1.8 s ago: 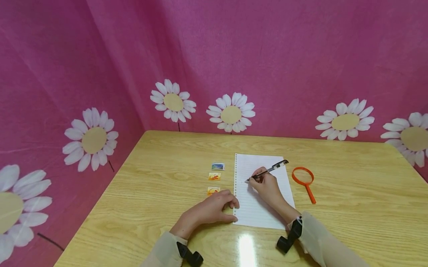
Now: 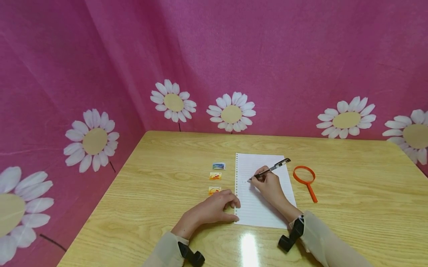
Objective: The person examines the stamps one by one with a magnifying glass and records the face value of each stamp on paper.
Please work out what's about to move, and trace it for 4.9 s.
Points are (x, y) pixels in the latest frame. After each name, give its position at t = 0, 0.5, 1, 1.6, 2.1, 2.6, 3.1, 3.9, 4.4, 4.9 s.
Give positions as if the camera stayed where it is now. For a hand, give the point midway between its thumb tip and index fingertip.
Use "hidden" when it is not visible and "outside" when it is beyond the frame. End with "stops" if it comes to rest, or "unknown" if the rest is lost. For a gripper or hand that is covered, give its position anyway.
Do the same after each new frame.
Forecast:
black pen: (269, 170) (268, 171) (269, 170) (270, 170) (270, 170) (273, 169) (279, 169) (290, 171) (296, 171) (305, 171)
right hand: (255, 176) (255, 177) (256, 177) (256, 175) (256, 175) (258, 174) (263, 173) (272, 173) (276, 172) (283, 172)

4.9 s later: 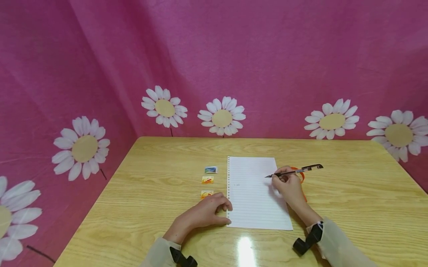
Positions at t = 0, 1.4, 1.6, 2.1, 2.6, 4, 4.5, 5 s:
black pen: (294, 171) (326, 172) (332, 173) (340, 174) (347, 174) (345, 175) (338, 178) (338, 179)
right hand: (274, 173) (301, 171) (306, 172) (315, 171) (320, 170) (321, 168) (327, 163) (334, 161)

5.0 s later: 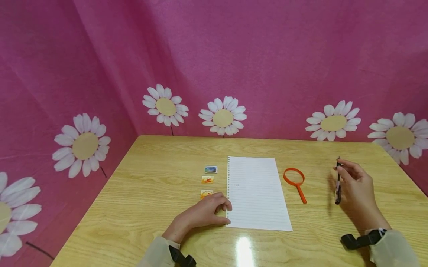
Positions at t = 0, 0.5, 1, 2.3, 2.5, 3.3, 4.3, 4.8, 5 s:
black pen: (338, 181) (327, 184) (321, 186) (318, 185) stops
left hand: (232, 213) (232, 214) (232, 214) (228, 199) (219, 187) (207, 176) stops
right hand: (334, 162) (320, 164) (313, 169) (314, 173) (312, 176) (304, 188) (302, 193) stops

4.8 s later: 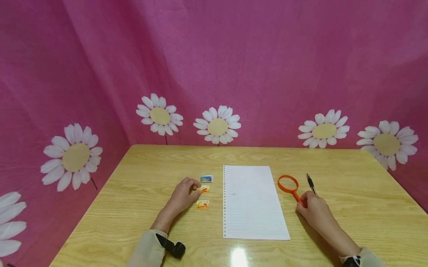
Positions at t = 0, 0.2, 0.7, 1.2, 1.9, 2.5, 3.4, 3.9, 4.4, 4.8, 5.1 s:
orange magnifying glass: (292, 191) (291, 190) (287, 188) (285, 189) (273, 191) (256, 191) (241, 191) (234, 191) (226, 191) (221, 191) (219, 191)
right hand: (300, 199) (300, 199) (298, 196) (295, 198) (284, 197) (268, 196) (254, 195) (247, 194) (239, 193) (234, 193) (233, 192)

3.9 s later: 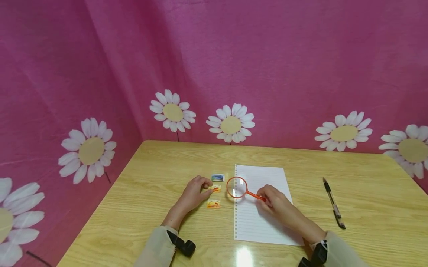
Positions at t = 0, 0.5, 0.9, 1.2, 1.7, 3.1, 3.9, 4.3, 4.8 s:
orange magnifying glass: (245, 191) (238, 191) (232, 191) (231, 191) (230, 191) (231, 192) (232, 191) (238, 190) (244, 190)
right hand: (259, 196) (252, 195) (247, 194) (245, 193) (245, 194) (245, 193) (247, 194) (253, 194) (259, 194)

